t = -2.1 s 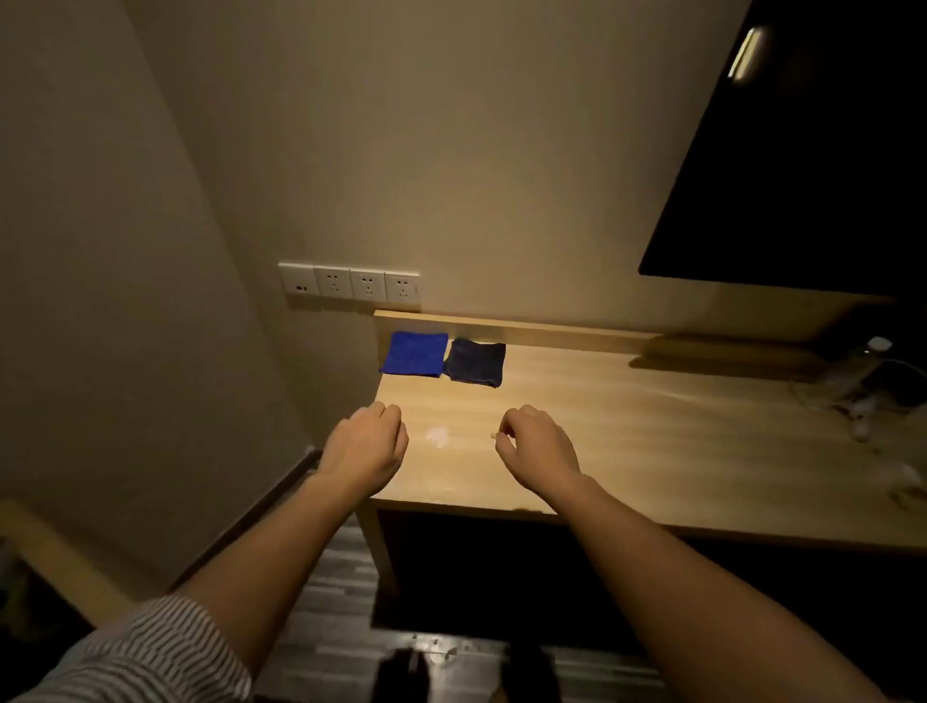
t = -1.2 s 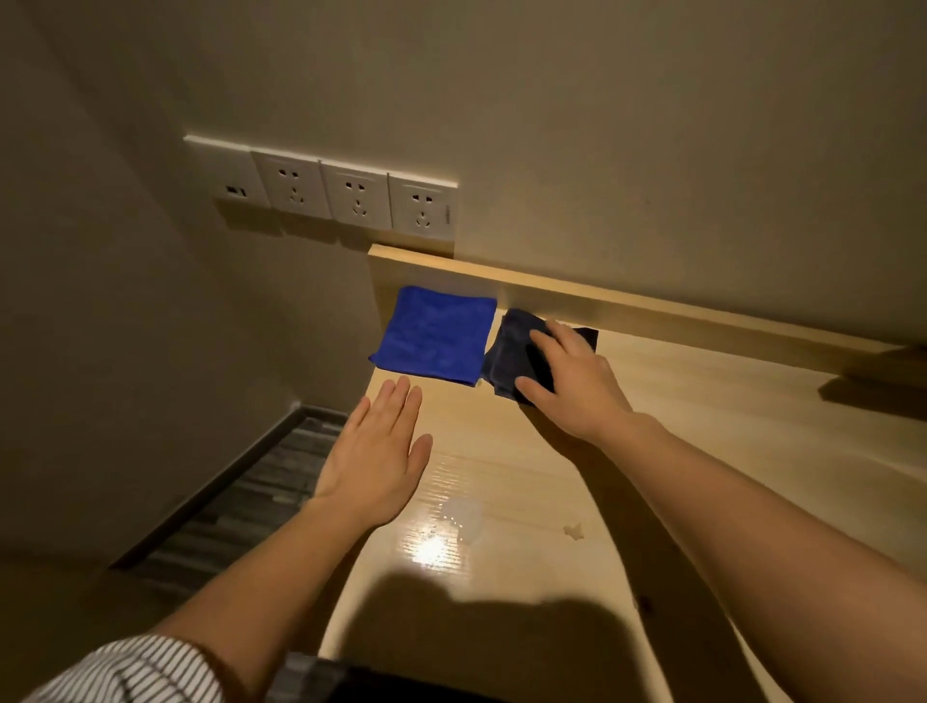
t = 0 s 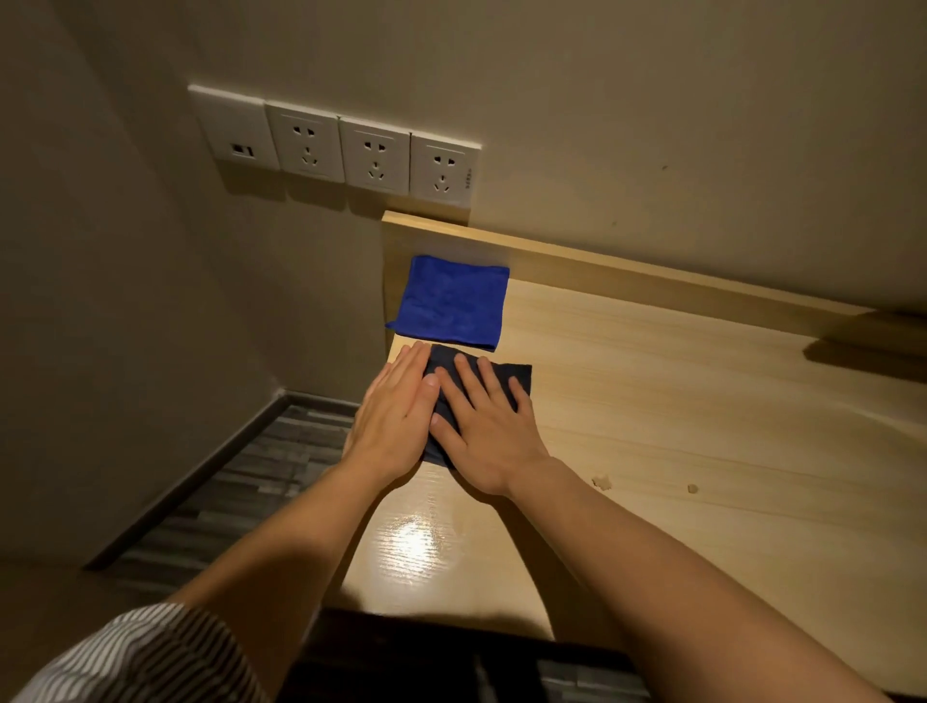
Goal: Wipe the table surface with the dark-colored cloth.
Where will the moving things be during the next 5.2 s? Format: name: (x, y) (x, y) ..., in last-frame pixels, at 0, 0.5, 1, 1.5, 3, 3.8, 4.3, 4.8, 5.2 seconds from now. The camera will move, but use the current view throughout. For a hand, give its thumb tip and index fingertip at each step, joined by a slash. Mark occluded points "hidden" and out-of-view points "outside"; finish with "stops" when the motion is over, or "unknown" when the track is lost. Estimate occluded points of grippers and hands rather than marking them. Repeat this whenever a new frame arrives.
dark navy cloth: (472, 404) (474, 413) (455, 422) (432, 478) (569, 324) (553, 321) (554, 383) (526, 518) (514, 647)
left hand: (429, 375)/(424, 343) (509, 405)/(503, 351) (506, 443)/(493, 372) (489, 506)/(474, 420) (600, 329)/(577, 286) (475, 404)/(448, 359) (474, 404)/(446, 359) (467, 405)/(448, 361) (477, 422)/(470, 386)
right hand: (433, 409)/(442, 363) (530, 545)/(573, 462) (535, 537)/(585, 458) (535, 535)/(585, 459) (627, 451)/(637, 391) (527, 338)/(513, 300) (521, 396)/(511, 348) (500, 529)/(483, 474) (503, 641)/(475, 604)

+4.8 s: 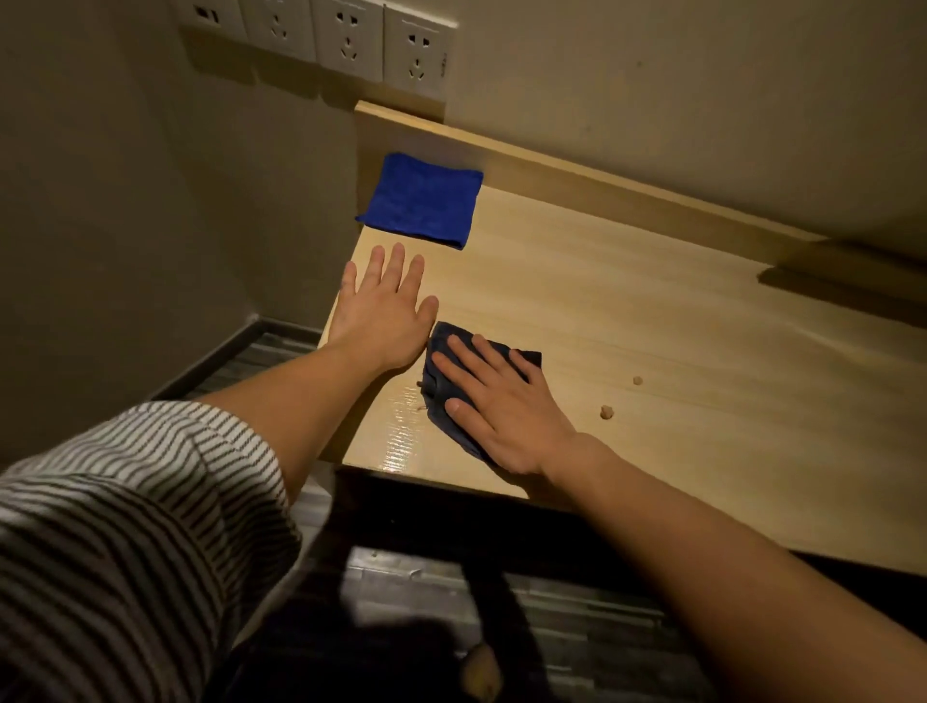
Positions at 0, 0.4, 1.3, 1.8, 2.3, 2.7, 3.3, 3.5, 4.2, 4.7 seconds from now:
dark navy cloth: (478, 388) (456, 486) (597, 236) (585, 246) (590, 341) (587, 448) (618, 490) (646, 372) (630, 239) (659, 300)
left hand: (430, 291)/(414, 252) (437, 303)/(434, 274) (493, 325)/(469, 276) (496, 322)/(470, 277) (499, 320)/(471, 275) (497, 331)/(481, 298) (566, 358)/(542, 315) stops
right hand: (453, 397)/(440, 350) (445, 477)/(424, 456) (586, 228)/(576, 214) (565, 248)/(548, 221) (573, 355)/(553, 318) (568, 464)/(538, 419) (629, 456)/(605, 449) (661, 345)/(638, 338) (626, 248)/(598, 230) (648, 317)/(617, 287)

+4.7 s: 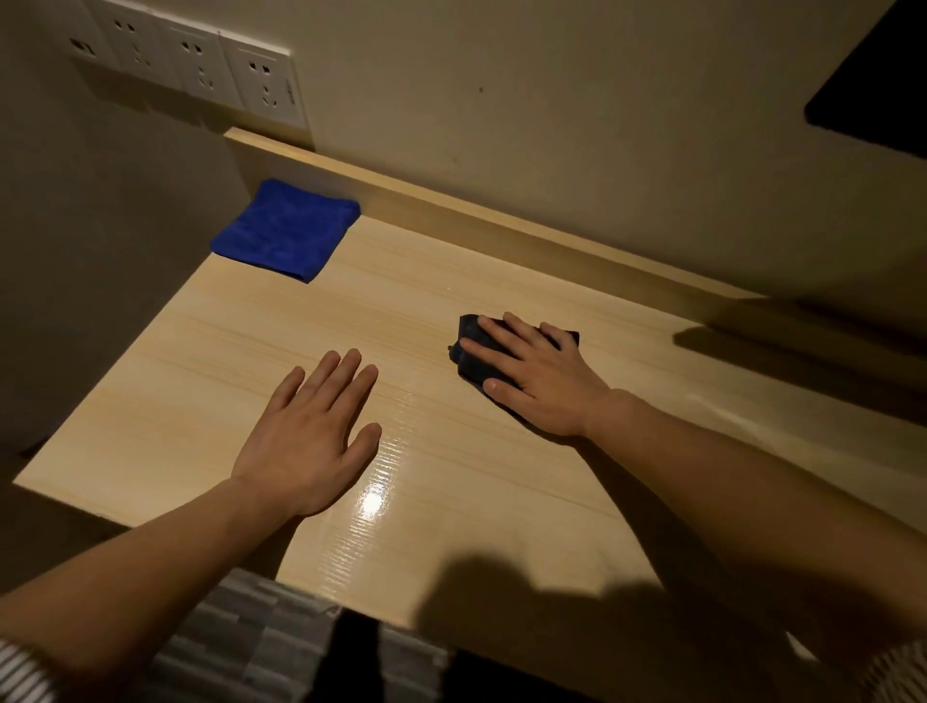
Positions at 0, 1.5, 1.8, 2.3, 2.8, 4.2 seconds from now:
dark navy cloth: (510, 357) (615, 344) (618, 326) (618, 373) (586, 551) (683, 336)
left hand: (373, 418)/(367, 358) (494, 461)/(480, 395) (492, 461)/(480, 398) (494, 460)/(480, 395) (495, 462)/(481, 395) (592, 500)/(581, 432)
right hand: (487, 376)/(467, 337) (626, 340)/(609, 314) (590, 339)/(584, 301) (591, 389)/(574, 350) (553, 579)/(539, 515) (680, 341)/(667, 308)

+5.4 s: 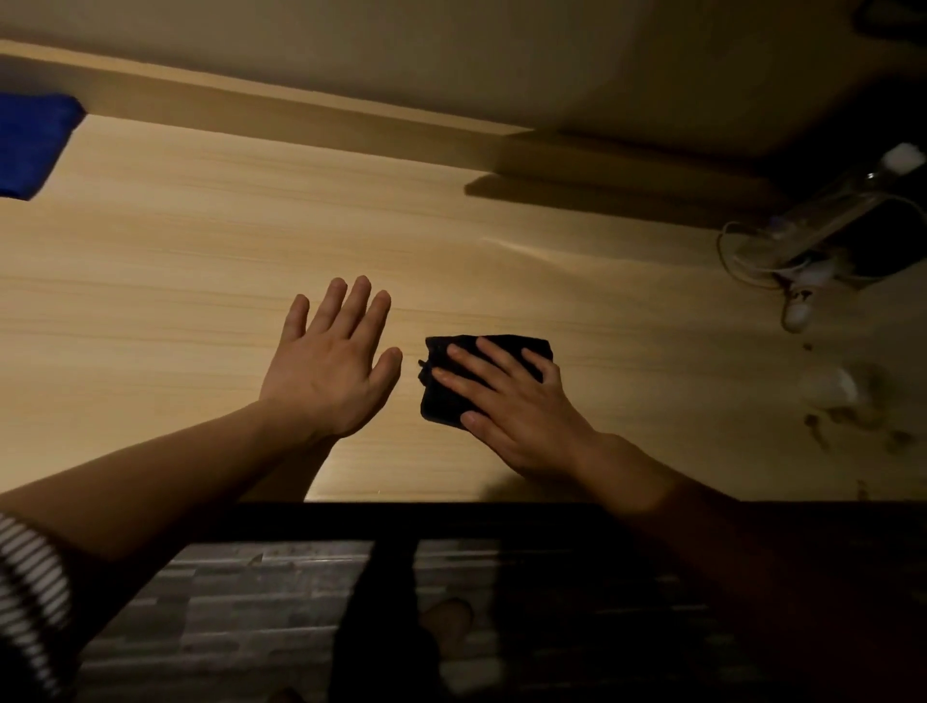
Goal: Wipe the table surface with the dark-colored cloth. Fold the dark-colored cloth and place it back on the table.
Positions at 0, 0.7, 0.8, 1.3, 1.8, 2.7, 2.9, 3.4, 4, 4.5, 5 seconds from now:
dark navy cloth: (484, 381) (475, 473) (493, 406) (518, 193) (529, 221) (526, 459) (489, 498) (77, 573) (111, 250) (105, 147) (144, 158)
bright blue cloth: (29, 142) (29, 142) (29, 142) (29, 142) (29, 142) (29, 142) (29, 142) (29, 142) (29, 142) (29, 142) outside
left hand: (394, 342)/(379, 287) (394, 341)/(379, 286) (394, 339)/(379, 283) (392, 348)/(377, 292) (394, 347)/(379, 292) (395, 357)/(382, 320) (407, 538)/(421, 499) outside/(153, 492) outside/(50, 189) outside/(41, 87) outside
right hand: (466, 408)/(441, 365) (492, 452)/(457, 442) (517, 380)/(491, 368) (508, 201)/(494, 179) (515, 235)/(499, 205) (515, 488)/(493, 439) (494, 529)/(468, 487) outside (157, 191)/(141, 181) (138, 77)/(122, 43) (158, 248)/(204, 218)

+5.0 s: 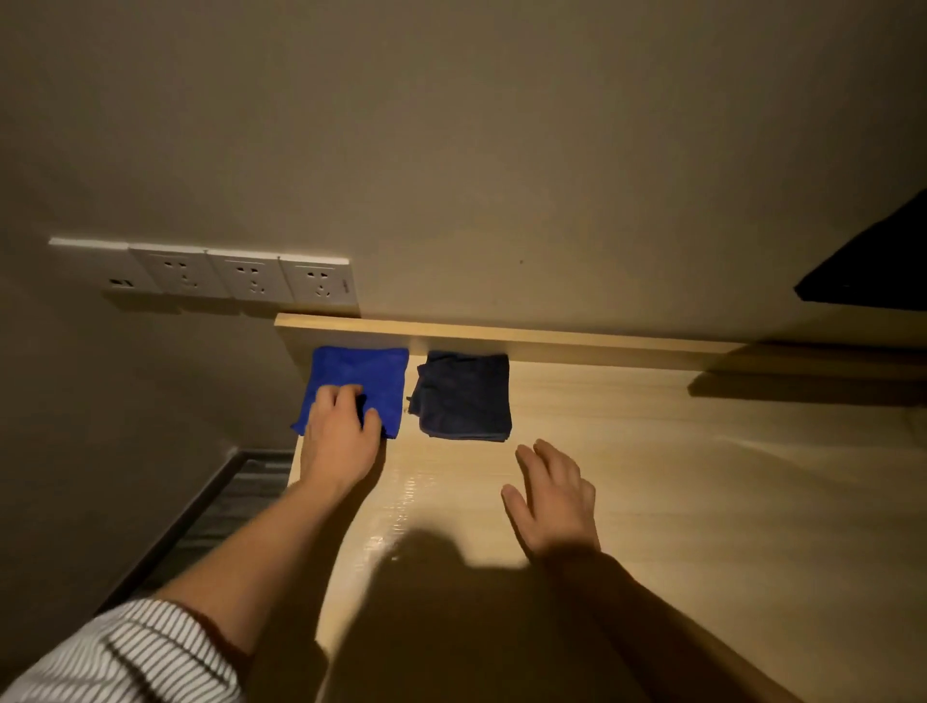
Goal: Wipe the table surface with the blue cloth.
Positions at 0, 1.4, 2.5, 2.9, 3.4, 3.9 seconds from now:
bright blue cloth: (355, 390) (337, 516) (412, 436) (410, 445) (413, 518) (412, 599)
left hand: (370, 408)/(358, 391) (377, 568)/(370, 502) (440, 472)/(438, 436) (456, 486)/(447, 435) (464, 578)/(455, 512) (459, 677)/(450, 604)
right hand: (505, 482)/(519, 446) (462, 539)/(492, 474) (463, 537)/(493, 472) (483, 537)/(507, 474) (519, 559)/(540, 492) (519, 563)/(540, 494)

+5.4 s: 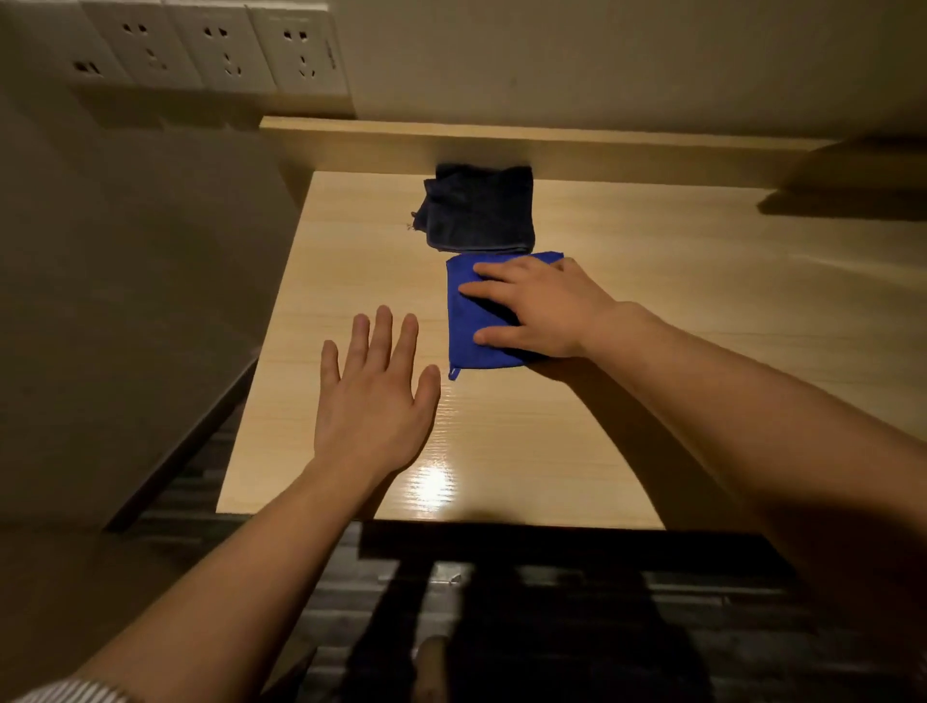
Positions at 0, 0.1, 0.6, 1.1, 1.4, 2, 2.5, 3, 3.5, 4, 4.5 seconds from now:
bright blue cloth: (504, 310) (500, 308) (509, 343) (518, 437) (524, 480) (638, 263) (591, 206) (605, 275) (631, 413) (694, 538) (732, 216)
left hand: (428, 364)/(404, 312) (428, 365)/(405, 312) (428, 363)/(404, 313) (421, 360)/(401, 317) (478, 331)/(469, 305) (528, 332)/(489, 287) (527, 338)/(490, 289) (529, 336)/(490, 289) (532, 337)/(494, 291) (608, 327)/(570, 283) (630, 337)/(576, 290)
right hand: (473, 331)/(464, 279) (467, 332)/(459, 277) (472, 384)/(469, 308) (496, 464)/(487, 401) (519, 503)/(500, 453) (635, 221)/(614, 274) (569, 222)/(550, 191) (583, 294)/(561, 255) (609, 439)/(581, 384) (690, 496)/(667, 527) (735, 182)/(716, 225)

